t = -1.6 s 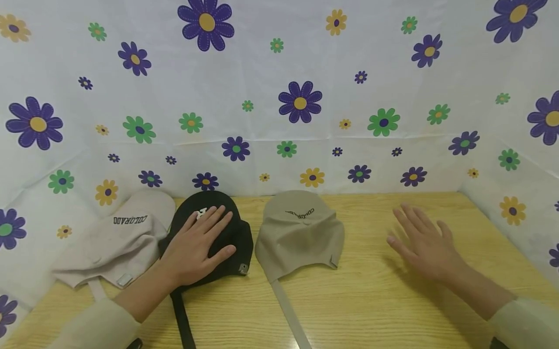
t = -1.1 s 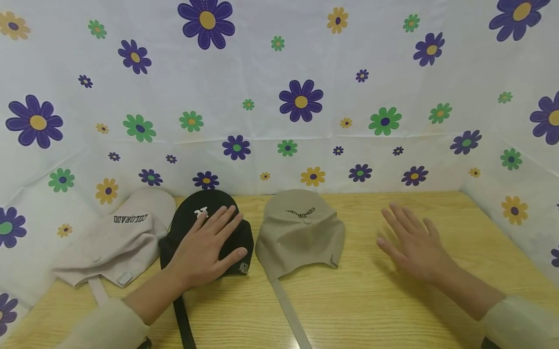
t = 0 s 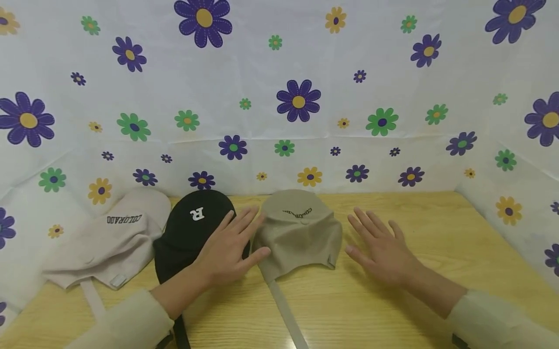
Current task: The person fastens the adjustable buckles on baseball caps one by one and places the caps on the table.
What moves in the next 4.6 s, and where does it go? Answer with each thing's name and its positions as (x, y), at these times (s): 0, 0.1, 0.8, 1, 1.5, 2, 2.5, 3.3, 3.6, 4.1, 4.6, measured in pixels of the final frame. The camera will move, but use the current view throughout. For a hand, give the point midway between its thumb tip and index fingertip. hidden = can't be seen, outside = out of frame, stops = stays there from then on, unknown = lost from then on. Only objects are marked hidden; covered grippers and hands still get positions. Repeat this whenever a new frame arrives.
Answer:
left hand: (259, 230) (262, 227) (265, 223) (265, 223) (271, 227) (271, 231) (282, 240) (291, 266) (289, 278) (288, 287) (285, 289)
right hand: (334, 229) (332, 226) (322, 230) (321, 233) (317, 239) (317, 241) (316, 244) (317, 252) (316, 256) (315, 259) (312, 264)

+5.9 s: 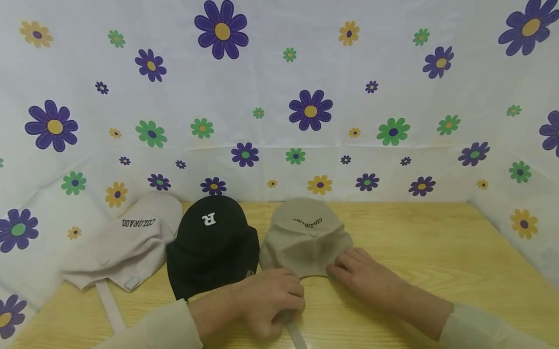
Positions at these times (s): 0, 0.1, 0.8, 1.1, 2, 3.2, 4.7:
left hand: (279, 307) (280, 308) (291, 289) (290, 281) (295, 274) (296, 274) (304, 276)
right hand: (323, 267) (324, 267) (323, 264) (321, 262) (317, 265) (314, 269) (312, 272)

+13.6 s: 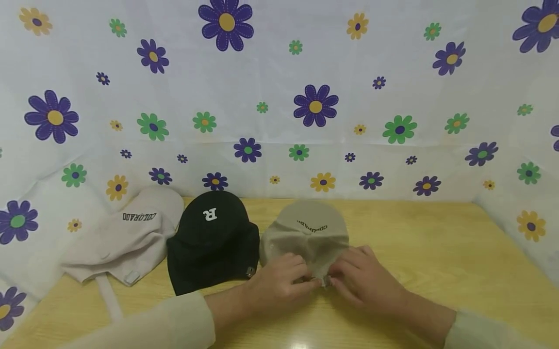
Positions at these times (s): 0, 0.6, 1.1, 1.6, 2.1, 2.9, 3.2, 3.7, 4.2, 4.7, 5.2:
right hand: (317, 270) (316, 274) (308, 274) (310, 274) (315, 273) (308, 279) stops

